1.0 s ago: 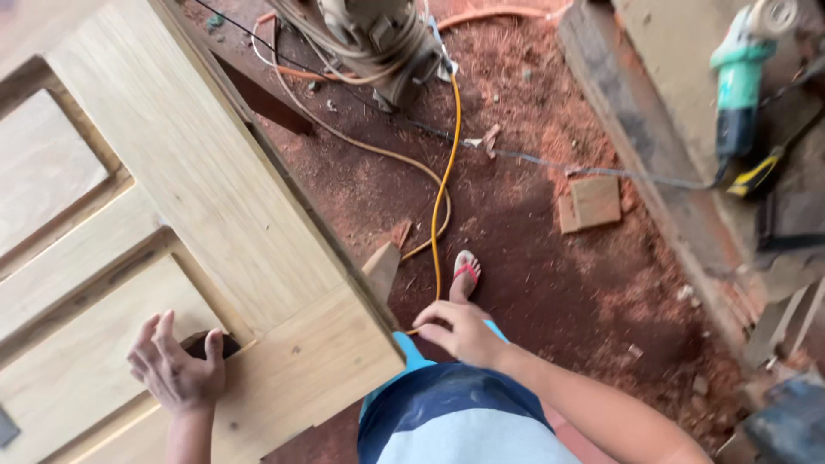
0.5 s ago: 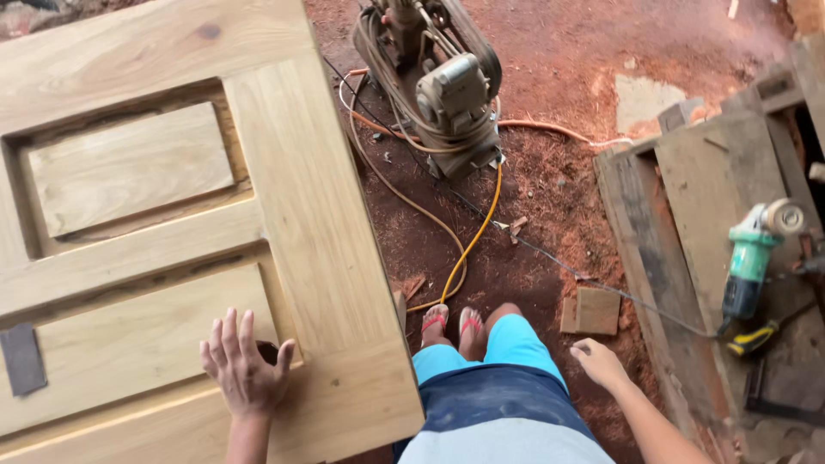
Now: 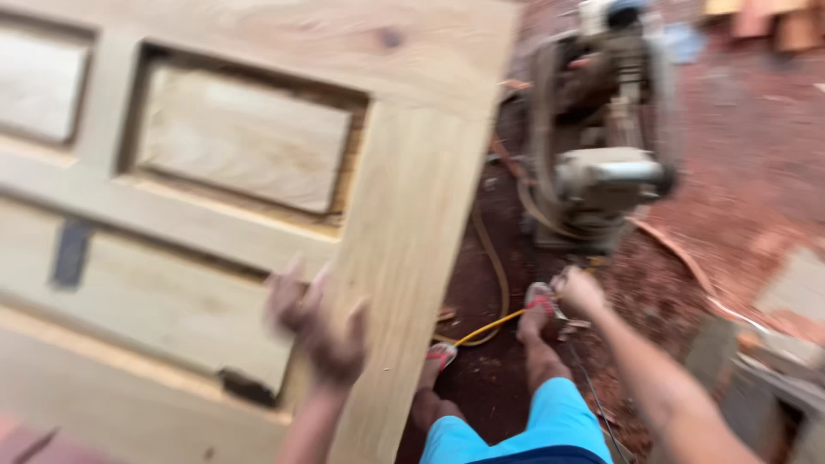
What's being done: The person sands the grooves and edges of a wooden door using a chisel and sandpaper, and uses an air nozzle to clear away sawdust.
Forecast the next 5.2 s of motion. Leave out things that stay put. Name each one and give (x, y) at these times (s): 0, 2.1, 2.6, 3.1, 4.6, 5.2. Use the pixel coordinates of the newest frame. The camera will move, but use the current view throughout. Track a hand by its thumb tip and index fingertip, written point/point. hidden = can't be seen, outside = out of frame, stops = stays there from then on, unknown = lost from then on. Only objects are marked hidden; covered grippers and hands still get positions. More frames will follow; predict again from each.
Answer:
metal air nozzle on yellow hose: (628, 237) (628, 237) (619, 262) (610, 292) (380, 390) (371, 402)
dark folded sandpaper: (247, 387) (247, 387) (247, 387) (247, 387) (204, 323) (137, 185)
right hand: (566, 280)/(574, 279) (588, 297)/(584, 301) (631, 227)/(640, 232) (603, 289)/(596, 291) (349, 410)/(354, 392) (341, 410)/(363, 398)

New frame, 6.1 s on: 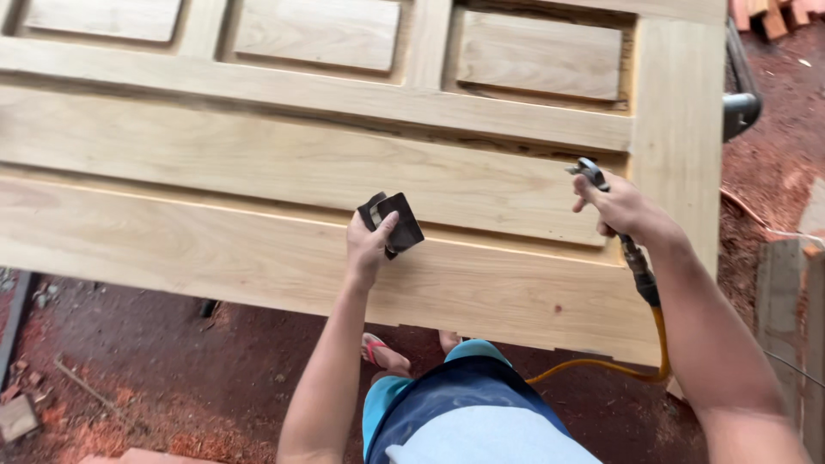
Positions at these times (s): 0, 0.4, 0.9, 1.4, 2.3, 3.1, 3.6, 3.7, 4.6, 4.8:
metal air nozzle on yellow hose: (594, 178) (427, 174) (362, 236) (428, 239) (458, 265) (573, 298) (261, 273) (240, 263) (47, 141) (60, 86)
dark folded sandpaper: (397, 223) (327, 267) (309, 240) (319, 242) (341, 247) (433, 302) (247, 301) (215, 309) outside outside
gray sandpaper strip: (374, 211) (292, 260) (279, 225) hidden hidden hidden (203, 285) (174, 297) outside outside
left hand: (398, 212)/(385, 209) (339, 248)/(330, 246) (335, 230)/(324, 223) (411, 220)/(414, 217) (340, 252)/(345, 240) (439, 306)/(434, 298) (275, 286)/(279, 284) (247, 297)/(252, 297) (11, 274)/(22, 270) outside
right hand: (577, 177)/(579, 198) (416, 172)/(431, 191) (365, 242)/(374, 245) (432, 243)/(439, 242) (452, 279)/(456, 275) (575, 304)/(578, 319) (289, 281)/(309, 285) (267, 270)/(289, 275) (75, 152)/(105, 162) (94, 102)/(123, 119)

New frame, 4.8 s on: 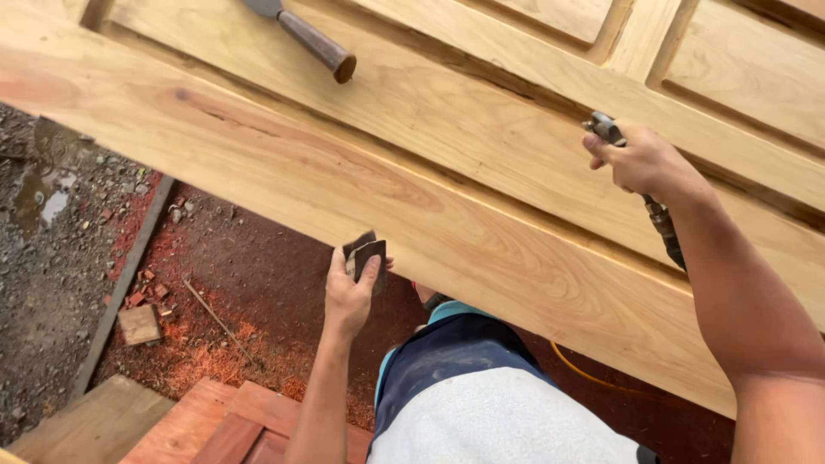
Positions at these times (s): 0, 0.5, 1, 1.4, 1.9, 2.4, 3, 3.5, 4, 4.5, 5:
metal air nozzle on yellow hose: (607, 130) (734, 162) (478, 207) (326, 131) (185, 37) outside outside (481, 6) outside (102, 58) (408, 223)
dark folded sandpaper: (369, 260) (412, 211) (415, 192) (315, 139) (243, 92) (238, 84) (197, 81) (182, 89) (188, 89) (204, 76) (201, 106)
gray sandpaper strip: (358, 242) (410, 189) (409, 164) hidden hidden hidden hidden hidden hidden hidden hidden
left hand: (378, 258)/(373, 249) (424, 204)/(424, 197) (420, 179)/(418, 180) (320, 140)/(317, 137) (241, 79)/(244, 84) (243, 76)/(238, 82) (198, 72)/(205, 71) (174, 70)/(163, 68) (180, 70)/(166, 67) (217, 109)/(187, 79) (200, 88)/(184, 88)
right hand: (582, 139)/(591, 162) (701, 169)/(702, 204) (460, 214)/(477, 230) (301, 145)/(322, 165) (167, 45)/(184, 63) outside outside outside/(457, 16) outside (90, 74)/(106, 93) (391, 224)/(386, 244)

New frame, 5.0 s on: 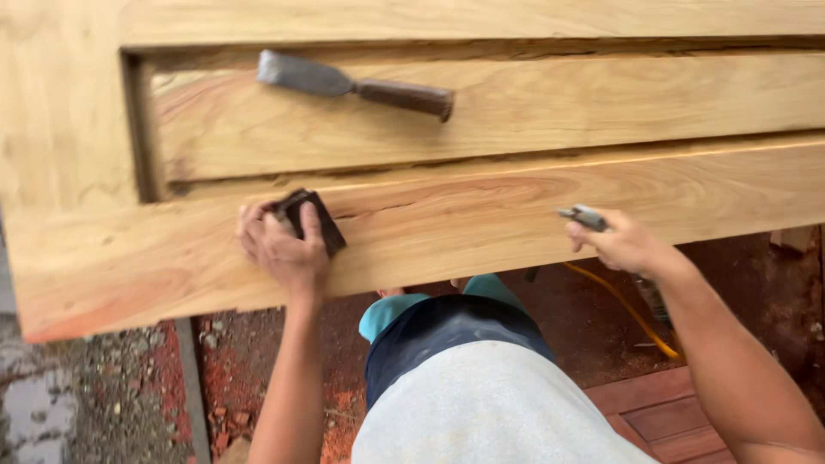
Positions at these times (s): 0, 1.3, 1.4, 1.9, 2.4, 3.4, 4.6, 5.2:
metal air nozzle on yellow hose: (586, 218) outside outside (574, 30) (745, 74) outside outside outside
dark folded sandpaper: (313, 222) (401, 194) (400, 196) (409, 185) (407, 189) (728, 178) (723, 161) (804, 156)
left hand: (309, 205)/(282, 214) (401, 176)/(367, 185) (400, 178)/(366, 187) (411, 169)/(375, 176) (405, 173)/(388, 183) (749, 167)/(706, 168) (732, 149)/(707, 156) (812, 142)/(790, 149)
right hand: (569, 227)/(570, 246) outside outside (559, 35)/(564, 65) (729, 78)/(721, 92) outside outside outside

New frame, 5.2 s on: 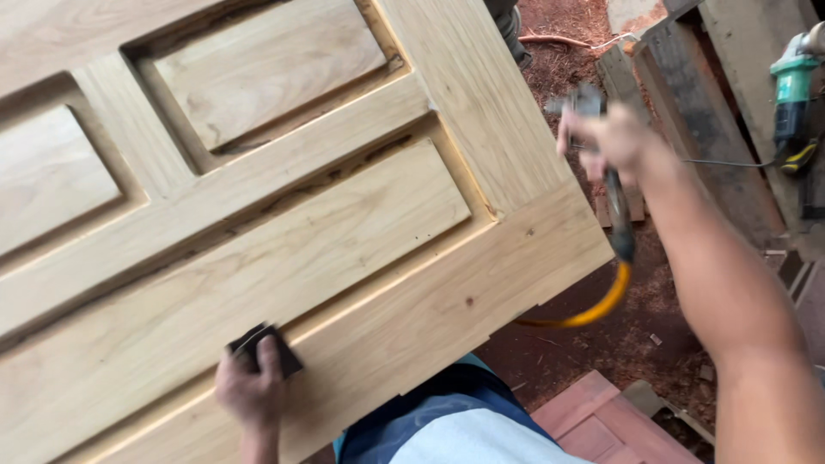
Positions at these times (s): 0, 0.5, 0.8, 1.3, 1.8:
metal air nozzle on yellow hose: (586, 106) (424, 414) (479, 345) (334, 462) (683, 292)
dark folded sandpaper: (269, 353) (401, 322) (163, 461) (202, 435) (440, 300)
left hand: (265, 338)/(253, 348) (397, 313)/(378, 302) (158, 451)/(127, 440) (180, 430)/(160, 434) (442, 289)/(418, 288)
right hand: (564, 110)/(564, 138) (419, 426)/(441, 422) (462, 363)/(462, 376) outside/(346, 463) (657, 292)/(648, 305)

